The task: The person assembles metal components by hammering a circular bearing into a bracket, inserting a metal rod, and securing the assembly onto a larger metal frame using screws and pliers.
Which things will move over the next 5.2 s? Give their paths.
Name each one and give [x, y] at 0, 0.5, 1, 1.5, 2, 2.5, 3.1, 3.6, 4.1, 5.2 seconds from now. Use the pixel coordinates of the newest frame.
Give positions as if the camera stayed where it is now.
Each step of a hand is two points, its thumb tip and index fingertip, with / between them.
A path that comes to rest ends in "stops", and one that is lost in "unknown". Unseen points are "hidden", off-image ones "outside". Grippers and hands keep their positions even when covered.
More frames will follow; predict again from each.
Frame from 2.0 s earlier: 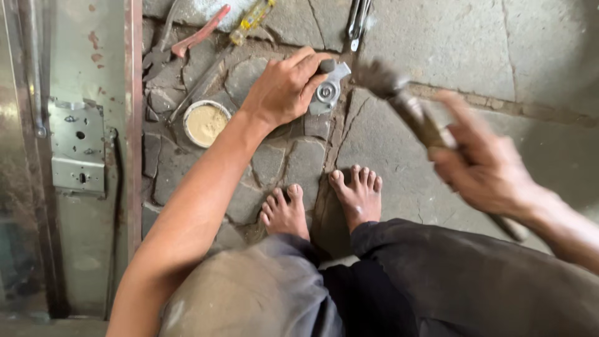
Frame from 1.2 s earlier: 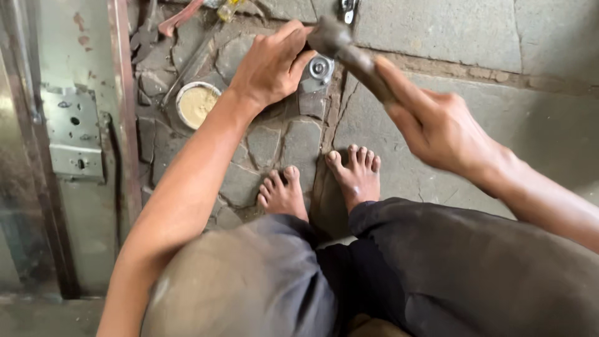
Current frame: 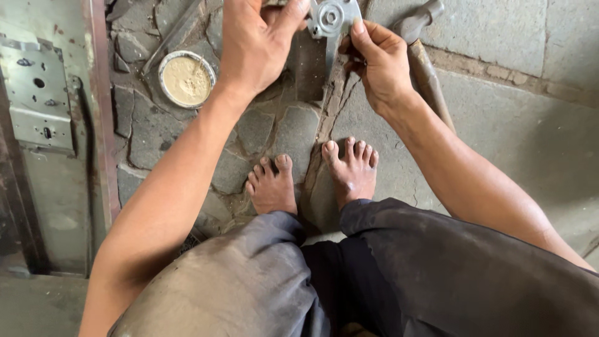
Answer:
ball-peen hammer with light wooden handle: [427, 80] [427, 80] [468, 97] [493, 101] [430, 93] [432, 78] [432, 78] [429, 82] [376, 75] [399, 74]
silver bracket with round bearing: [330, 16] [337, 18] [345, 18] [345, 20] [346, 21] [331, 24] [286, 33] [302, 4] [300, 1] [303, 6]
short steel punch: [313, 10] [318, 8] [330, 18] [329, 20] [320, 20] [263, 3] hidden hidden hidden hidden
left hand: outside/[304, 3] [320, 23]/[317, 8] [329, 30]/[332, 11] [331, 33]/[334, 14] [325, 33]/[330, 13] [284, 13]/[283, 4] [273, 10]/[277, 21] [303, 9]/[280, 1] [303, 6]/outside [304, 9]/outside
right hand: [357, 25]/[345, 29] [370, 38]/[372, 26] [472, 111]/[488, 57] [430, 116]/[453, 50] [427, 107]/[443, 54] [351, 36]/[348, 42] [340, 81]/[344, 43] [423, 111]/[432, 102] [401, 103]/[405, 58] [403, 108]/[414, 60]

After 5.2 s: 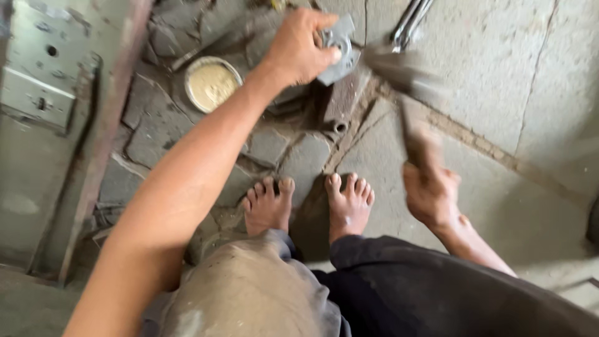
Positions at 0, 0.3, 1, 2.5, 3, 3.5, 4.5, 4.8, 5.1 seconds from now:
ball-peen hammer with light wooden handle: [416, 136] [410, 129] [396, 126] [423, 124] [490, 148] [432, 138] [399, 134] [408, 134] [411, 130]
silver bracket with round bearing: [337, 50] [338, 51] [336, 46] [335, 62] [335, 61] [334, 61] [296, 69] [324, 65] [326, 63]
left hand: [337, 53]/[341, 33] [340, 54]/[341, 35] [326, 57]/[340, 29] [330, 60]/[315, 60] [330, 63]/[314, 63] [329, 63]/[311, 63] [285, 73]/[264, 71] [316, 67]/[296, 68] [320, 65]/[308, 66]
right hand: [410, 163]/[428, 125] [406, 154]/[422, 114] [399, 156]/[413, 118] [425, 159]/[446, 123] [455, 170]/[495, 135] [415, 160]/[432, 118] [380, 174]/[394, 131] [398, 157]/[413, 124] [404, 158]/[423, 125]

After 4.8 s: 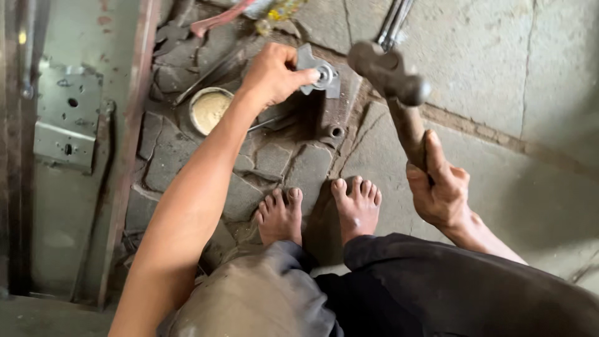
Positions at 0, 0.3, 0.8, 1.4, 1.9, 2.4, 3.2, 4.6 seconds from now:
ball-peen hammer with light wooden handle: [412, 136] [414, 131] [389, 127] [389, 128] [409, 135] [408, 138] [413, 137] [417, 139]
silver bracket with round bearing: [320, 75] [322, 73] [320, 71] [318, 68] [308, 65] [313, 58] [322, 71] [318, 51]
left hand: [313, 78]/[294, 82] [316, 75]/[305, 78] [318, 75]/[295, 80] [319, 69]/[310, 68] [294, 95]/[317, 86] [299, 73]/[298, 43] [321, 68]/[317, 54] [318, 59]/[316, 49]
right hand: [407, 159]/[417, 124] [413, 158]/[428, 124] [399, 151]/[406, 111] [403, 147]/[412, 109] [412, 158]/[426, 122] [410, 160]/[424, 123] [411, 158]/[426, 121] [415, 154]/[431, 122]

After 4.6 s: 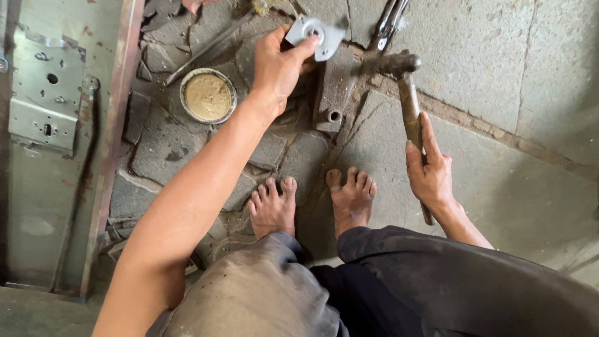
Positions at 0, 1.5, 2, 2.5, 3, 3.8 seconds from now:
ball-peen hammer with light wooden handle: [413, 131] [424, 117] [435, 111] [409, 117] stops
silver bracket with round bearing: [315, 36] [313, 48] [273, 37] stops
rusty iron anvil block: [335, 89] [335, 89] [335, 89] [335, 89] [327, 80] [288, 108]
thin steel rod with flattened end: outside outside outside outside outside [25, 181]
left hand: [315, 45]/[313, 35] [309, 61]/[305, 65] outside/[143, 18] outside [53, 183]/[56, 186] [95, 207]/[107, 207]
right hand: [410, 147]/[427, 115] [418, 133]/[440, 98] [440, 122]/[453, 100] [436, 120]/[445, 91] [335, 113]/[332, 101] [284, 109]/[261, 61]

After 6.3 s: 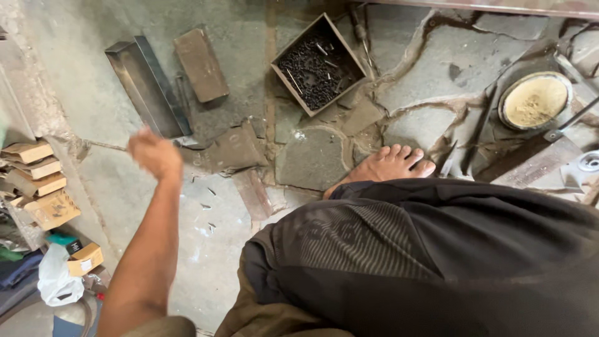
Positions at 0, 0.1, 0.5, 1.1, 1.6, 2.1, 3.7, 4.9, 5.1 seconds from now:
silver bracket with round bearing: [588, 164] [588, 164] [588, 164] [588, 164] [588, 164] [588, 164] [588, 164] [557, 180] [476, 160]
thin steel rod with flattened end: [580, 112] [580, 112] [580, 112] outside outside outside outside stops
left hand: [151, 128]/[154, 131] [202, 95]/[203, 101] [522, 178]/[492, 196] [570, 128]/[560, 119] [587, 133]/[574, 130] [573, 120]/[575, 103] unknown

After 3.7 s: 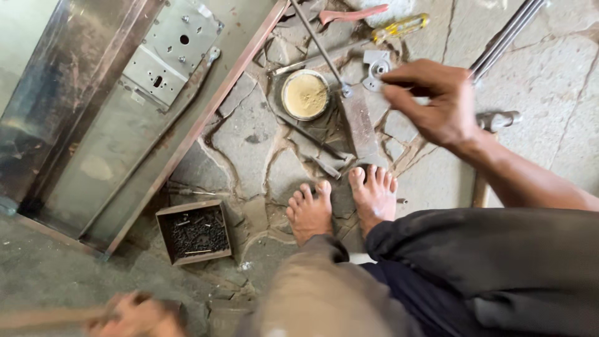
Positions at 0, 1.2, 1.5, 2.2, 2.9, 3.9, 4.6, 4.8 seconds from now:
ball-peen hammer with dark wooden handle: hidden [542, 126] [542, 126] [542, 126] [535, 141] [405, 139] [398, 123] [398, 127]
silver bracket with round bearing: [378, 69] [372, 104] [327, 151] [332, 103] [332, 100] [332, 92] stops
right hand: [386, 89]/[384, 76] [386, 113]/[382, 104] [343, 148]/[339, 135] [515, 112]/[527, 101] [526, 138]/[558, 129] [420, 161]/[426, 124] [412, 147]/[410, 112] [413, 151]/[411, 116]

